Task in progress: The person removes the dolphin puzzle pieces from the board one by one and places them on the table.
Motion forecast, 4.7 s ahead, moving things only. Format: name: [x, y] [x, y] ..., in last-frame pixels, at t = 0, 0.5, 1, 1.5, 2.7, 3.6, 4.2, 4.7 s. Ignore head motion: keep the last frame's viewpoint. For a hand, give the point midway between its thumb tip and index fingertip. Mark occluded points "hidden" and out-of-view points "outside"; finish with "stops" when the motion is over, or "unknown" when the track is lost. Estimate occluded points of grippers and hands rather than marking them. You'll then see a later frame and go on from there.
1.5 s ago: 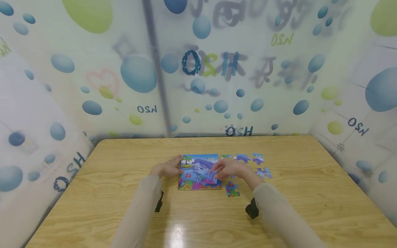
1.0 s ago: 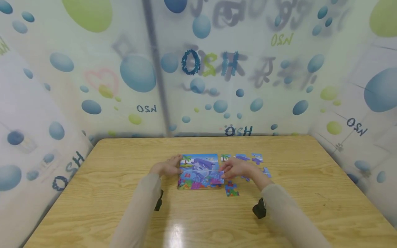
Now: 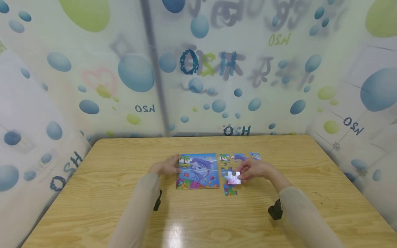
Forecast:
blue puzzle piece with pink coral: [233, 178] [242, 181] [247, 186] stops
right hand: [235, 176] [243, 179] [249, 183] [251, 185] [243, 174] [222, 168] [208, 171] [205, 175]

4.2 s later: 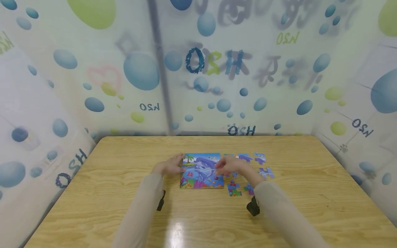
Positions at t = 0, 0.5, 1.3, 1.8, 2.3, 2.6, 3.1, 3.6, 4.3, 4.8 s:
blue corner puzzle piece with red fish: [217, 182] [217, 182] [217, 182] [217, 182] [217, 180] [219, 180] [226, 179] [231, 179] [238, 180] [245, 180]
right hand: [212, 171] [209, 175] [210, 173] [210, 171] [212, 170] [215, 171] [222, 171] [227, 172] [235, 171] [242, 172]

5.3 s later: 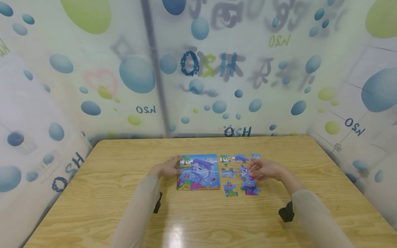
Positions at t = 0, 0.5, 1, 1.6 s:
blue corner puzzle piece with red fish: [249, 181] [257, 183] [268, 186] [272, 188]
right hand: [245, 173] [253, 174] [264, 178] [267, 182]

